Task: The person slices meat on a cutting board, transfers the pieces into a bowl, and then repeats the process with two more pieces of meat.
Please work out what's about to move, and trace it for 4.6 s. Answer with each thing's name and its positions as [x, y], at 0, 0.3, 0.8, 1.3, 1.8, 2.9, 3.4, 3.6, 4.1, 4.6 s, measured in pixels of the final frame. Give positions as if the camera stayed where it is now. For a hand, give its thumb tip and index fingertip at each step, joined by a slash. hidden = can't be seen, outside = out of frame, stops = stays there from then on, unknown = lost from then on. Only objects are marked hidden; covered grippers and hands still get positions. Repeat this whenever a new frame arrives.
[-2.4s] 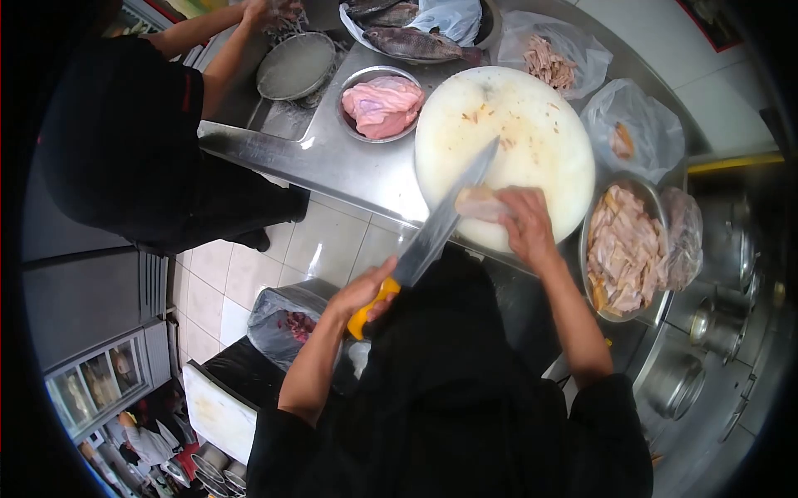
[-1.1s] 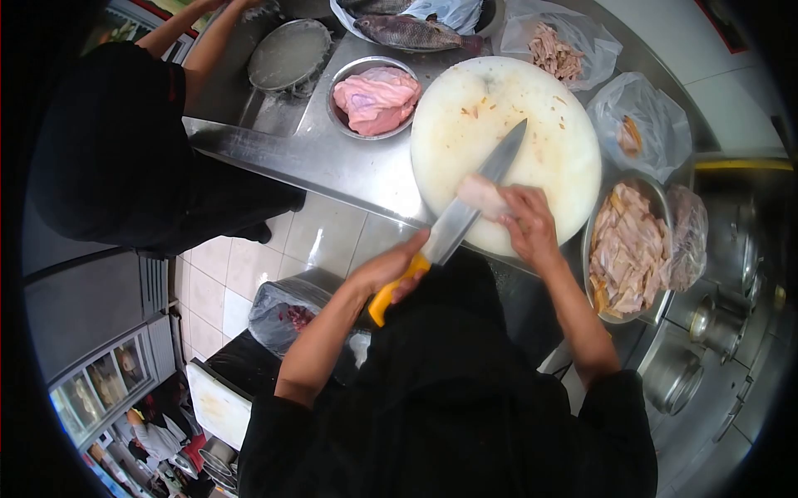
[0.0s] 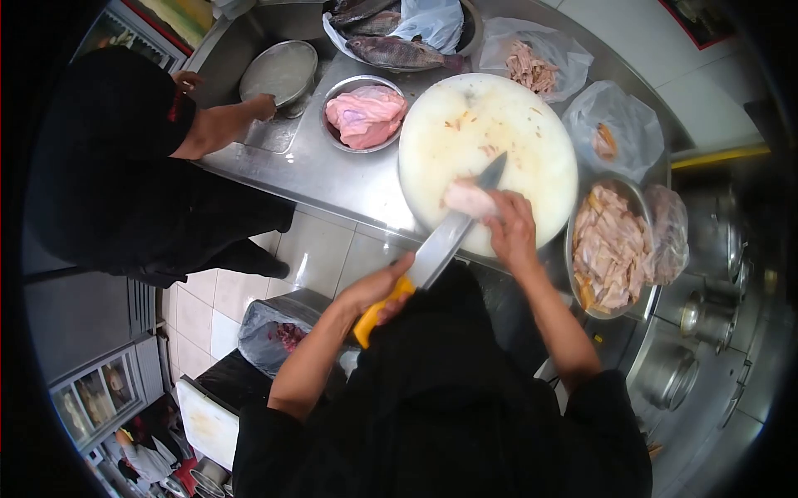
yellow-handled knife: [435, 251] [446, 243] [448, 248] [453, 249] [458, 251] [453, 261] [468, 254] [479, 253] stops
pale meat chunk with yellowish skin: [475, 200] [479, 199] [481, 206] [488, 202] [494, 194] [500, 198] [532, 227] [538, 231] [543, 204] [533, 194]
left hand: [412, 250]/[400, 296] [430, 238]/[416, 283] [427, 247]/[412, 291] [434, 248]/[417, 292] [442, 245]/[424, 289] [436, 252]/[420, 296] [439, 268]/[418, 319] [446, 274]/[427, 323] [456, 282]/[428, 316] [459, 285]/[439, 320]
right hand: [489, 217]/[491, 192] [492, 218]/[494, 193] [507, 225]/[510, 206] [509, 223]/[514, 209] [514, 225]/[517, 210] [504, 200]/[500, 181] [538, 241]/[556, 237] [544, 238]/[558, 224] [541, 199]/[552, 185] [540, 180]/[548, 168]

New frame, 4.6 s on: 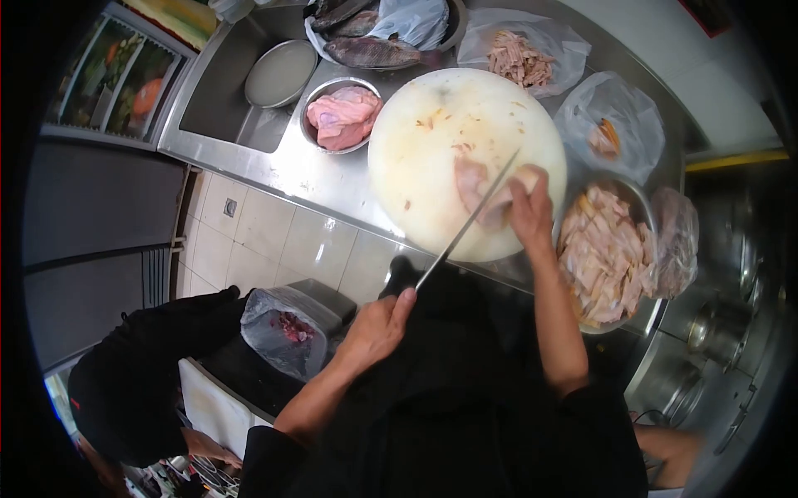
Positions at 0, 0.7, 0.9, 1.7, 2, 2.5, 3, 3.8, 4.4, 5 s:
yellow-handled knife: [443, 255] [434, 258] [435, 254] [444, 246] [431, 262] [444, 264] [453, 261] [453, 256] [465, 252] [420, 242]
pale meat chunk with yellowish skin: [507, 195] [504, 193] [504, 193] [508, 215] [511, 224] [514, 230] [515, 238] [517, 241] [512, 246] [530, 188]
left hand: [412, 289]/[398, 321] [400, 298]/[386, 329] [399, 290]/[383, 319] [412, 275]/[392, 307] [395, 292]/[376, 323] [410, 295]/[390, 323] [420, 292]/[395, 318] [419, 282]/[396, 309] [418, 300]/[393, 326] [387, 289]/[376, 319]
right hand: [514, 180]/[526, 168] [495, 191]/[510, 170] [492, 197]/[506, 173] [502, 213]/[515, 193] [510, 223]/[524, 203] [515, 231]/[528, 213] [517, 242]/[527, 224] [533, 251]/[541, 235] [531, 255]/[540, 240] [550, 206]/[561, 192]

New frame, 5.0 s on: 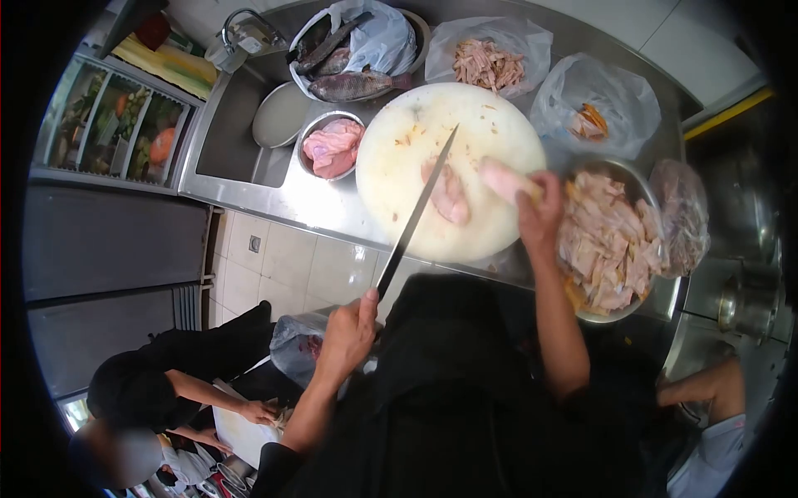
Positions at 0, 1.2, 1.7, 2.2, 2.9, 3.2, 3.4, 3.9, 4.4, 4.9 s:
yellow-handled knife: [400, 247] [399, 265] [426, 246] [445, 237] [384, 264] [352, 291] [353, 303] [381, 277] [503, 180] [378, 200]
pale meat chunk with yellowish skin: [509, 183] [504, 181] [504, 181] [504, 181] [504, 181] [504, 181] [504, 181] [504, 181] [504, 181] [494, 175]
pink meat trimming: [448, 192] [443, 215] [455, 215] [454, 216] [439, 212] [424, 216] [435, 214] [421, 215] [584, 115] [590, 120]
left hand: [371, 289]/[370, 321] [377, 305]/[366, 326] [387, 303]/[378, 330] [398, 313]/[392, 339] [351, 316]/[355, 351] [325, 321]/[339, 366] [328, 324]/[337, 365] [354, 290]/[353, 331] [471, 181]/[452, 239] [350, 230]/[370, 278]
right hand: [525, 196]/[533, 180] [464, 233]/[469, 219] [478, 234]/[487, 217] [500, 229]/[501, 213] [446, 218]/[443, 196] [428, 230]/[415, 211] [431, 217]/[423, 206] [424, 199]/[419, 185] [586, 92]/[590, 83] [500, 182]/[509, 168]

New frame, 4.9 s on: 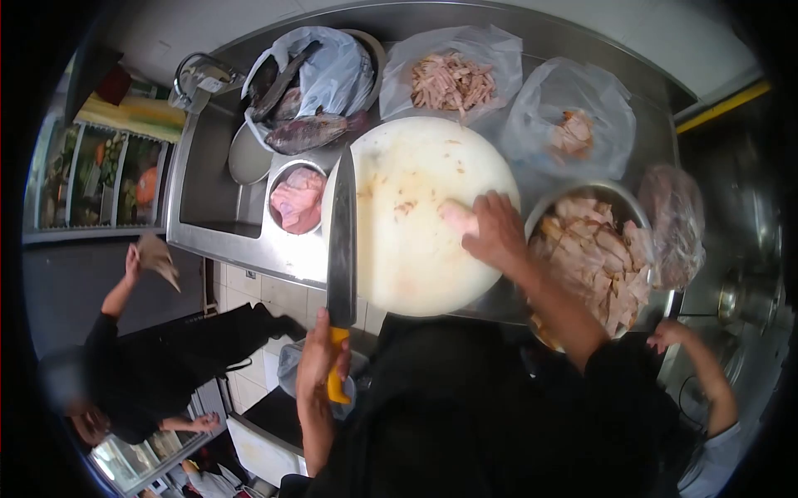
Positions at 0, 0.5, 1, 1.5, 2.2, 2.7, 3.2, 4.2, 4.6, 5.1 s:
yellow-handled knife: [342, 271] [332, 305] [343, 318] [348, 333] [363, 349] [368, 327] [372, 345] [373, 318] [381, 335] [381, 318]
pale meat chunk with yellowish skin: [464, 220] [407, 250] [416, 259] [411, 278] [405, 280] [409, 282] [411, 280] [419, 275] stops
left hand: [319, 308]/[345, 346] [313, 335]/[335, 373] [319, 354]/[330, 378] [327, 363]/[332, 384] [343, 392]/[341, 411] [348, 372]/[347, 388] [353, 385]/[349, 399] [353, 355]/[353, 374] [356, 377]/[354, 395] [359, 354]/[356, 375]
right hand: [470, 230]/[478, 212] [421, 265]/[408, 243] [437, 280]/[426, 250] [406, 291]/[402, 276] [402, 290]/[402, 275] [413, 289]/[412, 275] [412, 289]/[409, 274] [423, 280]/[419, 269] [425, 280]/[422, 266] [430, 276]/[427, 262]

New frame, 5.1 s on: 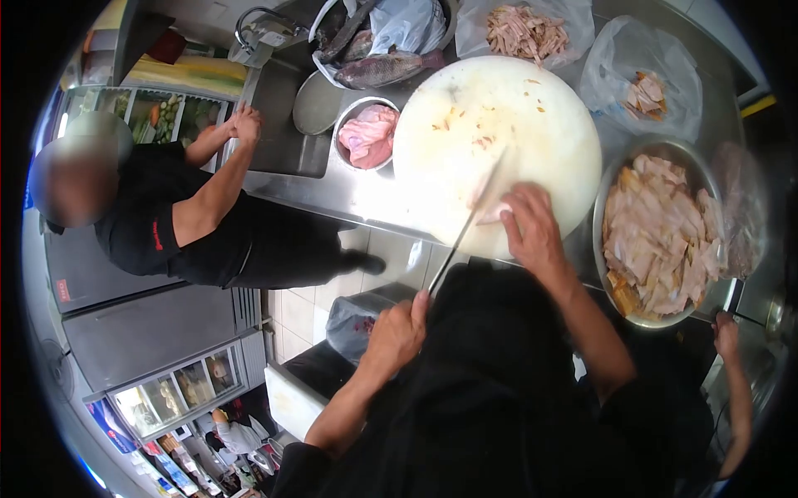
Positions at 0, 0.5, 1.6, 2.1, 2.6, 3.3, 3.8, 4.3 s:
yellow-handled knife: [450, 255] [447, 274] [461, 259] [463, 255] [472, 253] [471, 254] [478, 248] [476, 244]
pale meat chunk with yellowish skin: [497, 210] [503, 210] [504, 208] [505, 210] [510, 208] [515, 206] stops
left hand: [422, 291]/[413, 319] [410, 321]/[400, 343] [431, 302]/[418, 326] [426, 296]/[415, 325] [441, 290]/[430, 316] [432, 298]/[420, 325] [445, 285]/[433, 310] [435, 290]/[421, 317]
right hand: [508, 212]/[506, 196] [508, 212]/[507, 196] [514, 207]/[512, 195] [516, 207]/[515, 195] [518, 205]/[517, 193] [520, 205]/[521, 195] stops

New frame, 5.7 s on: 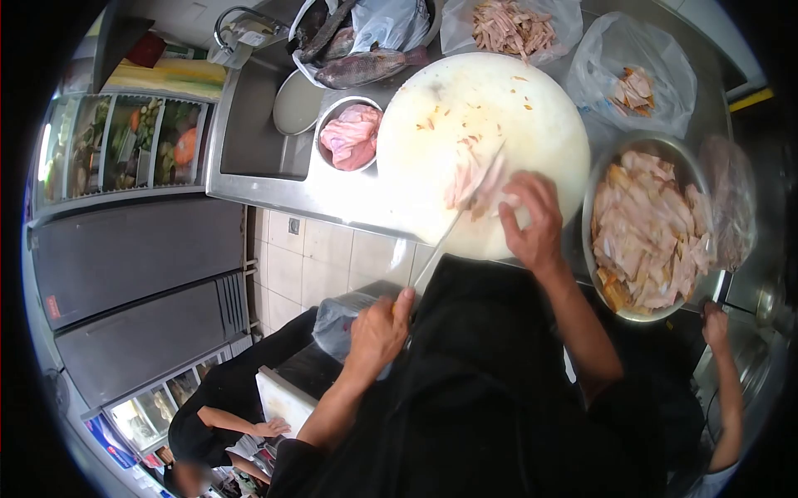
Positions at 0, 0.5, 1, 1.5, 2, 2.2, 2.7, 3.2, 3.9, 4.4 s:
yellow-handled knife: [436, 250] [422, 254] [423, 257] [436, 251] [452, 267] [449, 269] [457, 264] [459, 251] [469, 259] [459, 267]
pale meat chunk with yellowish skin: [507, 202] [487, 199] [487, 199] [505, 199] [514, 206] [514, 205] [518, 206] [523, 213] [525, 213] [528, 207]
left hand: [409, 291]/[393, 316] [408, 293]/[381, 311] [412, 295]/[385, 313] [410, 299]/[395, 326] [417, 305]/[405, 334] [413, 309]/[400, 337] [417, 306]/[404, 331] [422, 293]/[409, 320] [436, 296]/[420, 318] [420, 308]/[404, 330]
right hand: [507, 203]/[509, 191] [492, 189]/[486, 180] [498, 194]/[485, 183] [534, 181]/[523, 159] [516, 209]/[518, 196] [518, 208]/[517, 195] [519, 208]/[516, 196] [519, 215]/[522, 208] [519, 215]/[522, 207] [527, 216]/[529, 208]

